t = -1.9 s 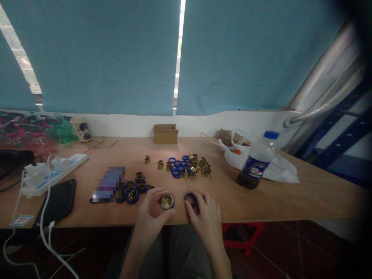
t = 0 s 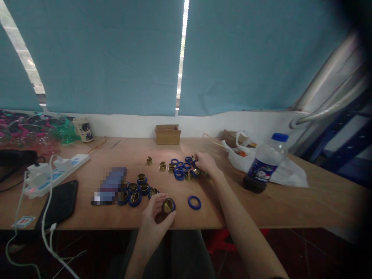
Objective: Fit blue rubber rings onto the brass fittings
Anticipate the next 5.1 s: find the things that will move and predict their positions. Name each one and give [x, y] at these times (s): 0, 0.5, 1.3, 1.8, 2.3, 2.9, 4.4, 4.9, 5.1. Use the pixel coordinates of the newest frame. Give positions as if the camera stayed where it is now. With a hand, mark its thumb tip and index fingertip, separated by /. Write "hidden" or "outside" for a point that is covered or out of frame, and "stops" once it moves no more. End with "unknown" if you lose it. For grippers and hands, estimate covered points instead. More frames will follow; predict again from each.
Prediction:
brass fitting with blue ring: [169, 206] [169, 206] [168, 206] [166, 206] [168, 214] [163, 221] [165, 211] [171, 215] [174, 217]
left hand: [173, 211]/[167, 197] [172, 211]/[167, 197] [172, 211]/[167, 198] [173, 207]/[169, 197] [167, 204]/[174, 205] [175, 210]/[179, 220] [171, 213]/[171, 198] [179, 224]/[171, 196] [183, 230]/[171, 199]
right hand: [194, 162]/[195, 159] [188, 164]/[188, 161] [187, 165]/[188, 161] [186, 162]/[184, 164] [179, 198]/[172, 202] [184, 202]/[176, 203] [187, 205]/[187, 222] [194, 208]/[191, 221] [192, 208]/[189, 220]

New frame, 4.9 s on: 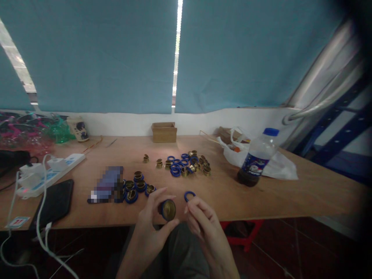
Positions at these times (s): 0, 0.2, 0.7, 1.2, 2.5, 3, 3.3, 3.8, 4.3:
left hand: [175, 218]/[167, 191] [178, 223]/[167, 194] [175, 221]/[166, 195] [164, 207]/[173, 200] [169, 217]/[175, 207] [170, 217]/[175, 206] [169, 217]/[174, 207] [167, 215]/[173, 208] [166, 210]/[172, 209]
right hand: [189, 201]/[186, 214] [187, 202]/[184, 213] [185, 203]/[186, 217] [179, 207]/[180, 219] [176, 223]/[179, 227] [174, 224]/[181, 230] [172, 224]/[180, 229] [170, 227]/[178, 229] [163, 227]/[173, 234]

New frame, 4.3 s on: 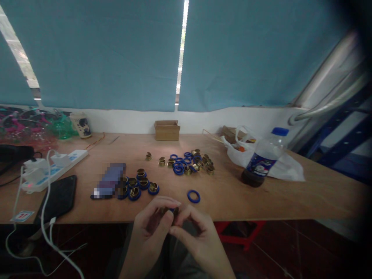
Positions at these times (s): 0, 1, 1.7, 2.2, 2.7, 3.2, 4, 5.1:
brass fitting with blue ring: [173, 215] [171, 222] [171, 225] [168, 221] [163, 219] [166, 212] [171, 222] [175, 206]
left hand: [172, 209]/[178, 208] [165, 215]/[175, 218] [164, 217]/[174, 222] [160, 211]/[163, 214] [153, 215]/[147, 217] [158, 207]/[153, 210] [166, 212]/[159, 220] [181, 213]/[180, 199]
right hand: [168, 226]/[178, 233] [172, 233]/[170, 244] [175, 233]/[167, 241] [170, 231]/[163, 242] [177, 226]/[175, 219] [175, 224]/[173, 232] [179, 225]/[173, 241] [184, 202]/[178, 202]

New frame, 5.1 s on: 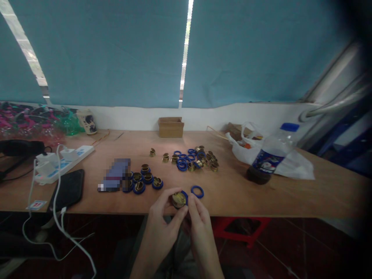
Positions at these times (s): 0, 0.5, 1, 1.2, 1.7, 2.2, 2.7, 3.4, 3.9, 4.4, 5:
brass fitting with blue ring: [180, 199] [166, 194] [165, 194] [166, 196] [166, 196] [166, 196] [166, 196] [166, 196] [166, 195] [169, 193] [171, 194]
left hand: [185, 207]/[184, 193] [170, 196]/[168, 190] [170, 195]/[164, 187] [162, 189]/[159, 185] [149, 191]/[155, 186] [146, 194]/[155, 190] [142, 192]/[153, 187] [151, 192]/[159, 190] [167, 199]/[167, 186] [170, 197]/[169, 186] [173, 200]/[167, 186]
right hand: [188, 196]/[182, 196] [198, 193]/[199, 189] [195, 195]/[196, 188] [194, 195]/[196, 187] [162, 232]/[164, 244] [164, 215]/[164, 232] [158, 220]/[159, 227] [169, 219]/[167, 223] [197, 198]/[191, 197] [193, 196]/[194, 188] [193, 195]/[194, 187]

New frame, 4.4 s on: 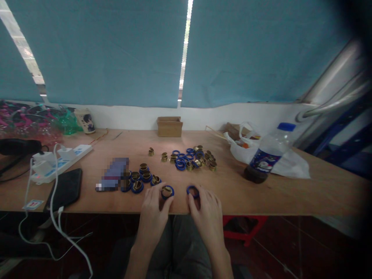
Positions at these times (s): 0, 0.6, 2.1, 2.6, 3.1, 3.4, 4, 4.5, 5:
blue rubber ring: [193, 192] [194, 193] [189, 191] [190, 191] [190, 191] [190, 191] [189, 190] [183, 193] [179, 195]
brass fitting: [189, 166] [189, 166] [189, 166] [189, 166] [188, 167] [177, 186] [176, 191] [176, 193] [177, 194]
left hand: [169, 196]/[167, 185] [171, 199]/[165, 185] [168, 195]/[169, 186] [167, 193]/[167, 183] [162, 190]/[161, 179] [175, 192]/[172, 181] [175, 199]/[170, 185] [180, 201]/[174, 187] [176, 197]/[177, 185]
right hand: [191, 195]/[193, 187] [191, 194]/[193, 186] [192, 183]/[193, 179] [188, 163]/[191, 164] [193, 166]/[194, 174] [185, 182]/[188, 196] [187, 193]/[185, 187] [184, 198]/[183, 185] [178, 201]/[179, 184]

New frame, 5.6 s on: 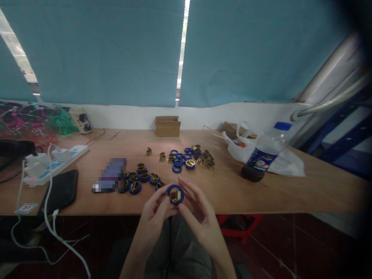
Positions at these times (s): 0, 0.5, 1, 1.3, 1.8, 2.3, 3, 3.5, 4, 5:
blue rubber ring: [176, 195] [178, 197] [180, 201] [181, 202] [182, 203] [184, 202] [181, 201] [181, 202] [180, 203] [182, 211]
brass fitting: [176, 196] [179, 198] [181, 204] [182, 205] [183, 205] [185, 205] [181, 208] [181, 209] stops
left hand: [171, 194]/[175, 185] [174, 197]/[176, 188] [174, 202]/[177, 192] [177, 204]/[180, 193] [178, 205]/[183, 195] [181, 205]/[185, 195] [175, 198]/[182, 197] [177, 200]/[181, 199] [175, 200]/[181, 201] [178, 206]/[184, 201]
right hand: [181, 202]/[181, 181] [185, 198]/[178, 187] [187, 203]/[178, 192] [189, 205]/[180, 195] [192, 206]/[182, 195] [192, 204]/[184, 195] [189, 204]/[182, 198] [189, 205]/[182, 199] [188, 206]/[181, 202] [187, 198]/[183, 197]

